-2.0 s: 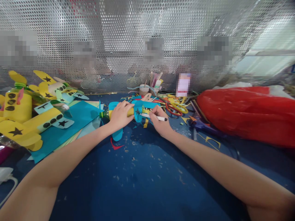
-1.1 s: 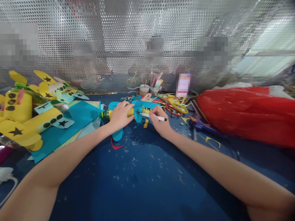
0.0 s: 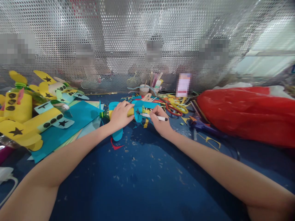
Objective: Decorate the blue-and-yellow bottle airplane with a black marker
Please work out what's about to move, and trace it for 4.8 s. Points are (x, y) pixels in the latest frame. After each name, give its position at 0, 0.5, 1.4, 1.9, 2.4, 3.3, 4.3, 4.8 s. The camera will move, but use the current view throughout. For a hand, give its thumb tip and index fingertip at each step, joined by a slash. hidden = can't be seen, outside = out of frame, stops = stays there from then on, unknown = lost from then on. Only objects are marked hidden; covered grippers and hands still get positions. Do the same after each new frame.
blue-and-yellow bottle airplane: (126, 113) (126, 113) (126, 113) (126, 113) (126, 113) (126, 113) (123, 113) (120, 116)
left hand: (132, 115)/(134, 106) (132, 115)/(134, 106) (131, 115)/(133, 106) (131, 115)/(134, 106) (131, 115)/(134, 106) (131, 115)/(134, 106) (111, 108)/(111, 104) (115, 119)/(113, 97)
right hand: (150, 113)/(154, 116) (151, 113)/(154, 116) (149, 112)/(153, 115) (149, 112)/(153, 115) (150, 112)/(154, 115) (149, 112)/(154, 115) (148, 107)/(146, 110) (149, 107)/(145, 108)

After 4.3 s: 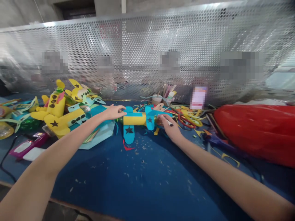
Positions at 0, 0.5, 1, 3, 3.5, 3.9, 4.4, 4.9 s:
blue-and-yellow bottle airplane: (136, 119) (134, 120) (129, 118) hidden (134, 120) (136, 121) stops
white-barreled black marker: (166, 121) (167, 122) (162, 124) (136, 102) (151, 118) (154, 116) (153, 116) (149, 117)
left hand: (126, 113)/(125, 109) (129, 122)/(128, 103) (131, 116)/(129, 114) unknown
right hand: (160, 115)/(157, 118) (161, 116)/(157, 116) (155, 122)/(152, 119) (130, 90)/(128, 94) (141, 111)/(145, 113) (143, 108)/(149, 112) (144, 110)/(148, 112) (140, 111)/(145, 114)

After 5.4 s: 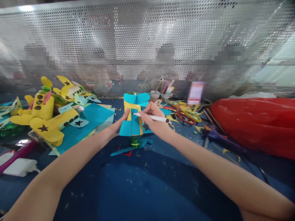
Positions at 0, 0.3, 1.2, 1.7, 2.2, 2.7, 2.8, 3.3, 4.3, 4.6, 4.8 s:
white-barreled black marker: (151, 117) (153, 117) (155, 117) (154, 117) (150, 119) (153, 119) (155, 118) (155, 116) (154, 120) (152, 121) (151, 123)
right hand: (139, 113)/(147, 114) (142, 112)/(149, 114) (143, 111)/(151, 115) (144, 113)/(150, 115) (140, 115)/(147, 117) (143, 115)/(150, 118) (144, 113)/(151, 117) (145, 112)/(152, 115) (144, 116)/(151, 118) (141, 118)/(148, 120) (140, 120)/(147, 121)

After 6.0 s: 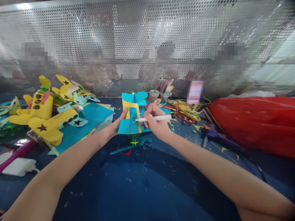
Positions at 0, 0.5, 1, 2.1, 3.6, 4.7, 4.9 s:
blue-and-yellow bottle airplane: (134, 119) (133, 117) (133, 117) (133, 117) (134, 118) (132, 117) (128, 115)
left hand: (130, 109)/(143, 112) (125, 106)/(140, 111) (128, 107)/(140, 110) (128, 108)/(138, 113) (128, 108)/(140, 113) (124, 104)/(136, 108) (123, 103)/(134, 106)
right hand: (141, 112)/(150, 117) (142, 109)/(152, 118) (143, 110)/(152, 117) (137, 116)/(146, 122) (147, 104)/(147, 111) (149, 111)/(147, 111) (144, 116)/(143, 113)

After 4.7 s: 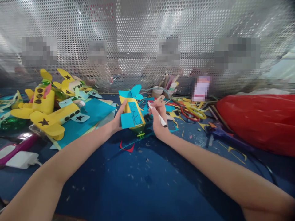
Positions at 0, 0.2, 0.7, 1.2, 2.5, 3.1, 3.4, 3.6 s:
white-barreled black marker: (158, 115) (153, 116) (149, 117) (154, 123) stops
left hand: (126, 100)/(139, 104) (125, 99)/(136, 103) (123, 98)/(136, 104) (124, 100)/(136, 103) (124, 102)/(137, 102) (124, 102)/(134, 99) stops
right hand: (153, 107)/(151, 107) (147, 112)/(147, 109) (142, 117)/(143, 114) (142, 114)/(144, 119) (138, 116)/(145, 121) stops

